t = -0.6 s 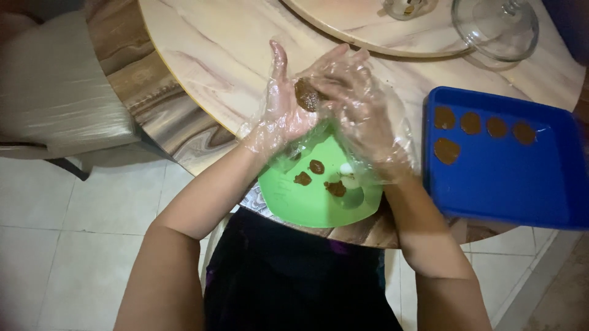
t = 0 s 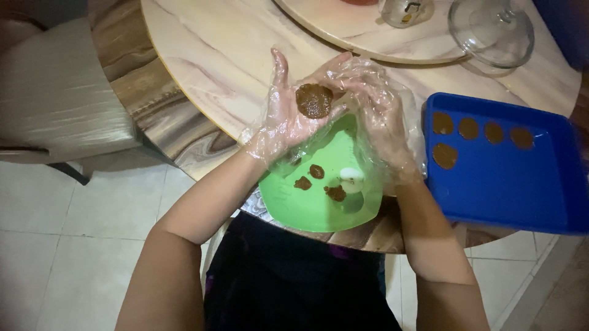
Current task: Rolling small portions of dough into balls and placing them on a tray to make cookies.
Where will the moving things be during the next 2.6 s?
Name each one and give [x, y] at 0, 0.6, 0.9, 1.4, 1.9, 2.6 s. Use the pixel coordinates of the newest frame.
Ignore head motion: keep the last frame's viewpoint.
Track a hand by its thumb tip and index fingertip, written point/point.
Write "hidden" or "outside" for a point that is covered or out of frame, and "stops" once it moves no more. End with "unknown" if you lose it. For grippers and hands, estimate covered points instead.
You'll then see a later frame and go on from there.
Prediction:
right hand: [346, 93]/[341, 91] [328, 100]/[319, 87] [321, 109]/[312, 91] [322, 123]/[310, 114] [320, 122]/[308, 111] [322, 125]/[330, 106]

